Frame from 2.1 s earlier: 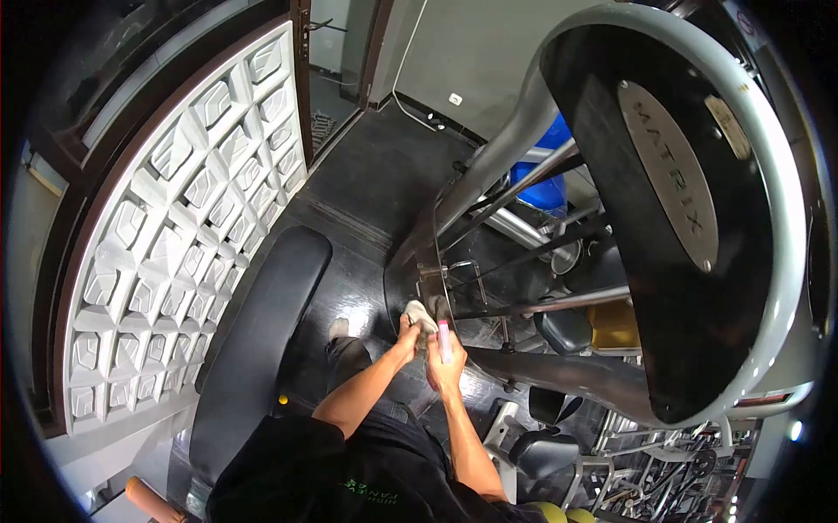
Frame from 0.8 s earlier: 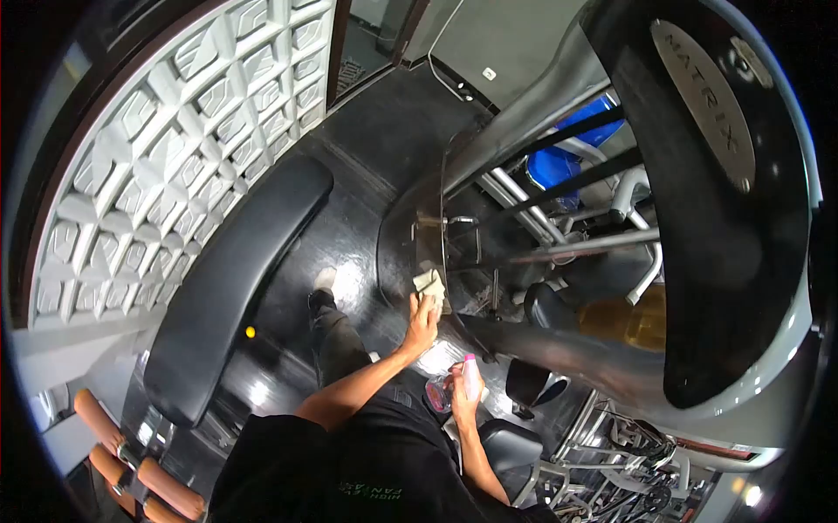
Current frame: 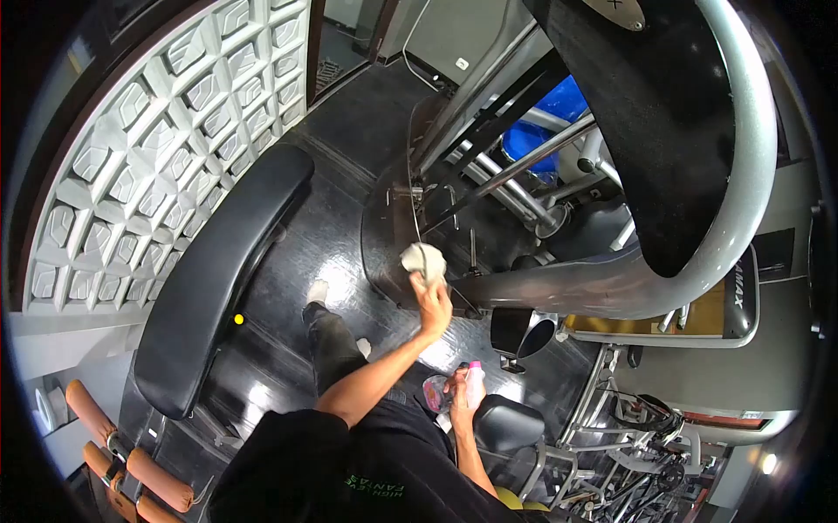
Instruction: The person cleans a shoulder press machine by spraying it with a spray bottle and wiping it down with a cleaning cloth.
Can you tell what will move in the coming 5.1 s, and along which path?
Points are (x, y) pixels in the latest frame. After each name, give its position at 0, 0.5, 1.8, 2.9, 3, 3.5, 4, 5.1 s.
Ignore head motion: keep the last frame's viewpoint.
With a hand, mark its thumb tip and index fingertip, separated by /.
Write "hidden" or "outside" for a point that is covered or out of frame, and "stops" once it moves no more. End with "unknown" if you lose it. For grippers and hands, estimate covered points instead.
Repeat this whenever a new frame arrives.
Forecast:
off-white cleaning cloth: (423, 261) (446, 305) (406, 110) (401, 122) (407, 124) (405, 159) (398, 224) (418, 244)
clear spray bottle with pink nozzle: (465, 386) (473, 384) (418, 234) (410, 230) (409, 234) (429, 290) (443, 359) (446, 347)
left hand: (440, 283)/(438, 271) (455, 304)/(434, 294) (409, 117)/(408, 104) (405, 126)/(404, 119) (407, 133)/(406, 124) (408, 168)/(401, 154) (406, 226)/(395, 213) (423, 252)/(406, 232)
right hand: (461, 372)/(457, 375) (467, 370)/(464, 373) (404, 223)/(408, 230) (397, 222)/(400, 227) (395, 226)/(397, 230) (412, 282)/(415, 283) (427, 349)/(429, 350) (433, 337)/(433, 340)

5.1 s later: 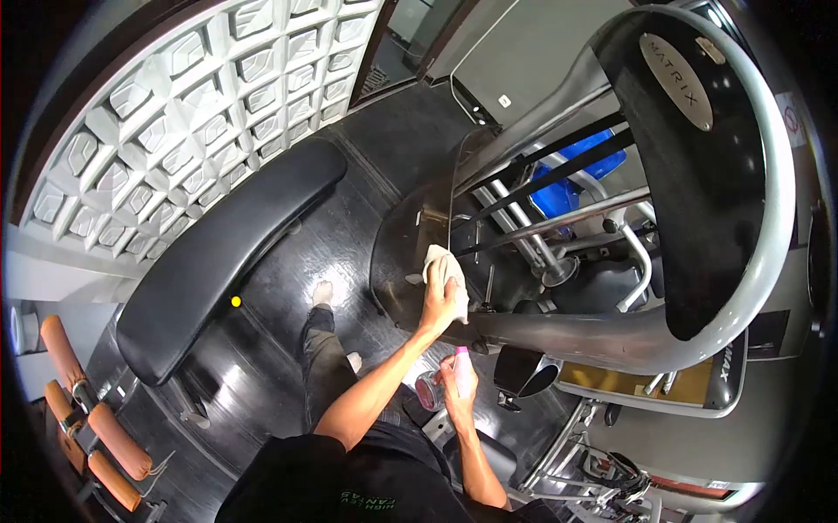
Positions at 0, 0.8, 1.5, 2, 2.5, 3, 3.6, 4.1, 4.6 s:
off-white cleaning cloth: (445, 271) (448, 335) (469, 341) (452, 338) (447, 346) (420, 331) (419, 250) (435, 234) (457, 166)
clear spray bottle with pink nozzle: (456, 375) (458, 391) (469, 406) (463, 407) (457, 386) (402, 348) (353, 236) (354, 199) (356, 189)
left hand: (448, 279)/(436, 256) (458, 337)/(440, 321) (466, 363)/(475, 346) (456, 357)/(463, 339) (440, 404)/(463, 375) (412, 359)/(419, 327) (369, 248)/(370, 231) (366, 207)/(363, 202) (370, 196)/(368, 188)
right hand: (445, 363)/(444, 366) (449, 379)/(450, 378) (460, 394)/(459, 393) (458, 393)/(456, 394) (431, 385)/(457, 365) (433, 353)/(442, 320) (453, 249)/(436, 234) (395, 237)/(395, 236) (431, 163)/(428, 156)

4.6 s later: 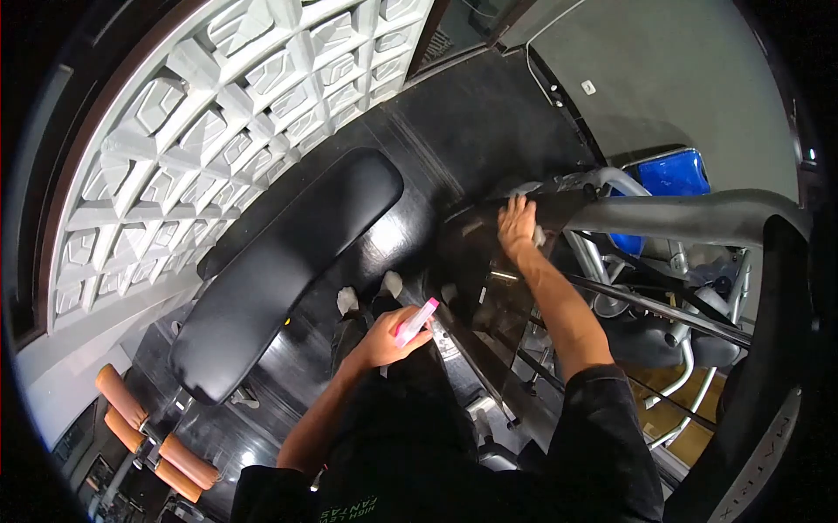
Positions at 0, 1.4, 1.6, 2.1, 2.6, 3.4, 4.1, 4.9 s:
off-white cleaning cloth: (537, 235) (501, 392) (505, 395) (513, 363) (513, 427) (517, 368) (542, 300) (586, 193)
clear spray bottle with pink nozzle: (414, 324) (381, 431) (369, 436) (414, 461) (473, 462) (476, 385) (487, 266) (508, 215)
left hand: (430, 338)/(429, 325) (392, 447)/(400, 432) (384, 454)/(394, 442) (420, 477)/(433, 463) (472, 473)/(480, 463) (487, 401)/(487, 388) (493, 292)/(502, 275) (521, 246)/(528, 229)
right hand: (506, 227)/(504, 211) (505, 400)/(517, 396) (508, 397)/(521, 392) (515, 370)/(527, 365) (507, 431)/(518, 428) (518, 371)/(526, 362) (526, 311)/(543, 294) (567, 208)/(577, 186)

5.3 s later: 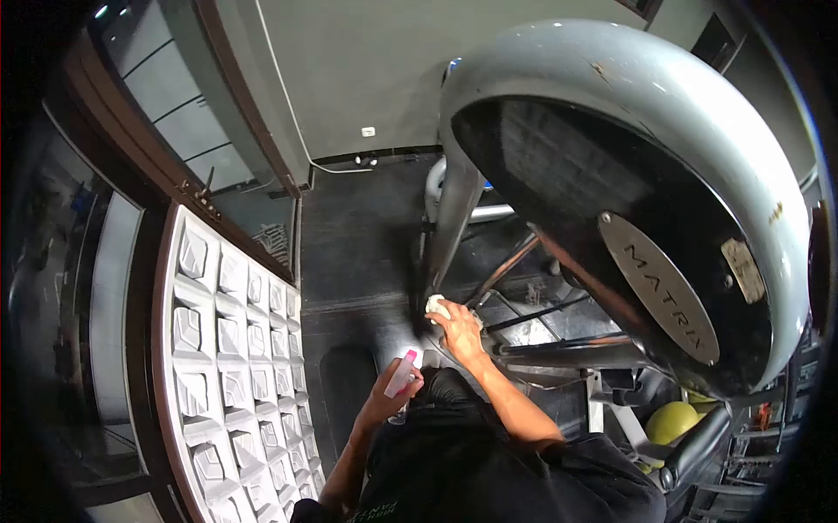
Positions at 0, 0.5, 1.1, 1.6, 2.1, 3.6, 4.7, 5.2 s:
off-white cleaning cloth: (437, 307) (509, 359) (537, 383) (576, 345) (607, 350) (595, 426) (696, 382) (623, 373)
clear spray bottle with pink nozzle: (401, 377) (424, 393) (460, 408) (502, 435) (534, 467) (583, 477) (604, 471) (561, 486)
left hand: (421, 382)/(417, 371) (443, 399)/(441, 391) (479, 412)/(475, 404) (520, 435)/(515, 428) (549, 462)/(543, 456) (605, 470)/(596, 460) (623, 464)/(614, 456) (580, 478)/(570, 470)
right hand: (450, 330)/(431, 315) (514, 373)/(509, 358) (543, 394)/(536, 380) (577, 356)/(582, 342) (600, 368)/(606, 369) (601, 422)/(606, 405) (675, 399)/(684, 405) (620, 384)/(621, 375)

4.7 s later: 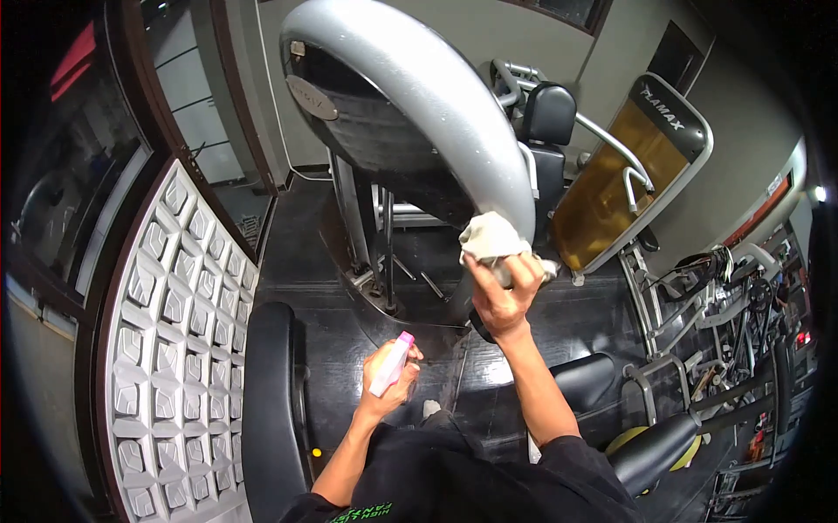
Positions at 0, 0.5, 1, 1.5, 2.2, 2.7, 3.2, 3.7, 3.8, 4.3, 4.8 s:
off-white cleaning cloth: (495, 245) (462, 291) (467, 288) (445, 298) (463, 300) (457, 254) (432, 315) (540, 201) (512, 185) (486, 301) (512, 169)
clear spray bottle with pink nozzle: (392, 365) (345, 373) (341, 376) (324, 372) (306, 368) (321, 357) (310, 380) (338, 375) (341, 378) (357, 386) (374, 385)
left hand: (420, 364)/(413, 356) (365, 369)/(363, 364) (362, 373)/(360, 368) (346, 371)/(344, 366) (325, 365)/(322, 362) (338, 357)/(337, 351) (328, 380)/(325, 374) (360, 378)/(358, 372) (362, 381)/(360, 375) (378, 389)/(379, 383) (396, 392)/(396, 384)
right hand: (479, 277)/(468, 263) (465, 309)/(456, 290) (467, 309)/(457, 290) (444, 315)/(437, 297) (441, 300)/(442, 295) (455, 260)/(457, 251) (432, 315)/(427, 308) (517, 242)/(534, 209) (507, 236)/(496, 198) (483, 319)/(487, 295) (517, 228)/(507, 183)

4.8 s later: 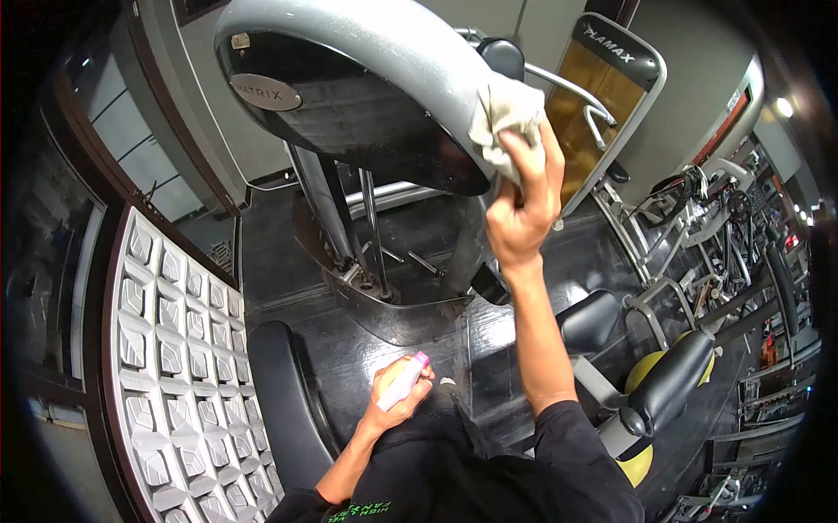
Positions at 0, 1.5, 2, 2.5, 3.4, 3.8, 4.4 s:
off-white cleaning cloth: (505, 122) (498, 277) (477, 112) (321, 21) (502, 122) outside (504, 219)
clear spray bottle with pink nozzle: (403, 382) (365, 372) (374, 374) (408, 350) (465, 339) (488, 339) (505, 320)
left hand: (428, 383)/(426, 374) (390, 369)/(386, 362) (400, 369)/(395, 361) (433, 342)/(427, 335) (476, 320)/(465, 319) (499, 317)/(489, 316) (520, 307)/(509, 305)
right hand: (520, 182)/(507, 136) (545, 262)/(526, 240) (468, 136)/(452, 93) (376, 41)/(342, 32) (499, 153)/(508, 102) outside (508, 232)/(503, 210)

